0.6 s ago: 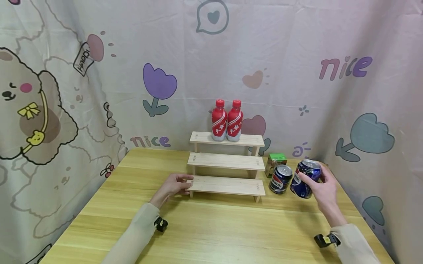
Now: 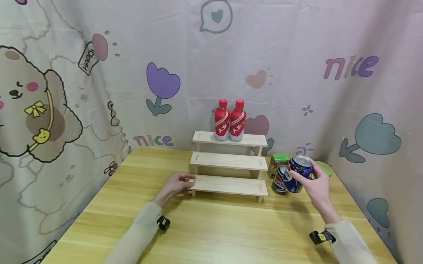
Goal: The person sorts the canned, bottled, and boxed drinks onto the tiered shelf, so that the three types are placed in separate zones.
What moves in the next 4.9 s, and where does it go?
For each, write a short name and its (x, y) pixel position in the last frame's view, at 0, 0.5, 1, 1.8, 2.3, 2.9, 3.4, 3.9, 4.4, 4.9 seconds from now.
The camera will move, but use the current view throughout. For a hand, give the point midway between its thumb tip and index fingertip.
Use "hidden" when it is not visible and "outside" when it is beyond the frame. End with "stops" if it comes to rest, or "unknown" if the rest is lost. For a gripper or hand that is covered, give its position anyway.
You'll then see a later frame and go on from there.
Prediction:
blue Pepsi can: (297, 174) (279, 171) (256, 172) (235, 160) (229, 155) (226, 151) (223, 148) stops
right hand: (294, 165) (278, 162) (254, 163) (232, 152) (224, 147) (221, 143) (218, 140) (216, 140) stops

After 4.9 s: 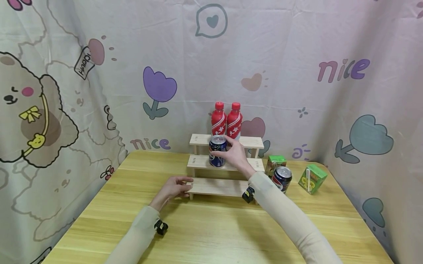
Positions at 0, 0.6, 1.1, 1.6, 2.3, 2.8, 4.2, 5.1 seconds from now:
right hand: (211, 144) (213, 143) (215, 143) (215, 144) (221, 147) (229, 154) (257, 162) (276, 167)

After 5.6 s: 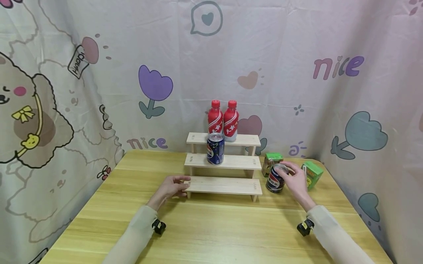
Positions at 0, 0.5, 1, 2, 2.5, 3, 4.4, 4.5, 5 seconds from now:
blue Pepsi can: (276, 179) (277, 177) (277, 178) (277, 176) (273, 176) (267, 174) (240, 157) (239, 156) (236, 152)
right hand: (276, 166) (277, 171) (277, 173) (278, 170) (274, 168) (266, 166) (238, 149) (237, 148) (233, 145)

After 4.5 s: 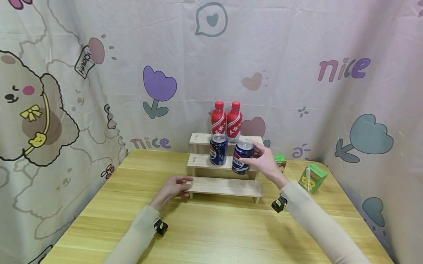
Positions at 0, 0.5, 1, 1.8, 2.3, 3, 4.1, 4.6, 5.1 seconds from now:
blue Pepsi can: (243, 157) (239, 153) (238, 152) stops
right hand: (240, 149) (236, 146) (236, 145) (234, 143) (234, 144) (239, 144) (270, 153) (276, 157) (276, 158)

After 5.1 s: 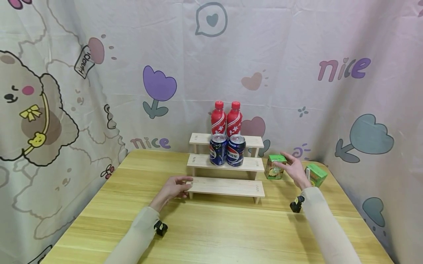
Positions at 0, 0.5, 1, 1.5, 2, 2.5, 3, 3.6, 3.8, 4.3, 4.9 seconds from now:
green juice box: (275, 167) (275, 169) (276, 169) (278, 171) (279, 177) (273, 178) (264, 179) (252, 179) (250, 180) (244, 180) (234, 181)
right hand: (276, 158) (277, 162) (279, 163) (281, 163) (282, 167) (276, 168) (267, 169) (254, 170) (251, 171) (243, 173) (233, 172)

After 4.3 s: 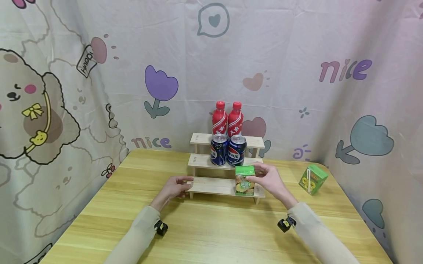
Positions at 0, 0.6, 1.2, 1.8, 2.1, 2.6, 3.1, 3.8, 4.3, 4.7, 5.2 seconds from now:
green juice box: (245, 180) (235, 181) (226, 179) (220, 177) stops
right hand: (244, 173) (234, 173) (226, 171) (218, 169) (217, 169) (218, 168) (217, 168) (221, 169) (235, 169) (249, 169) (267, 169)

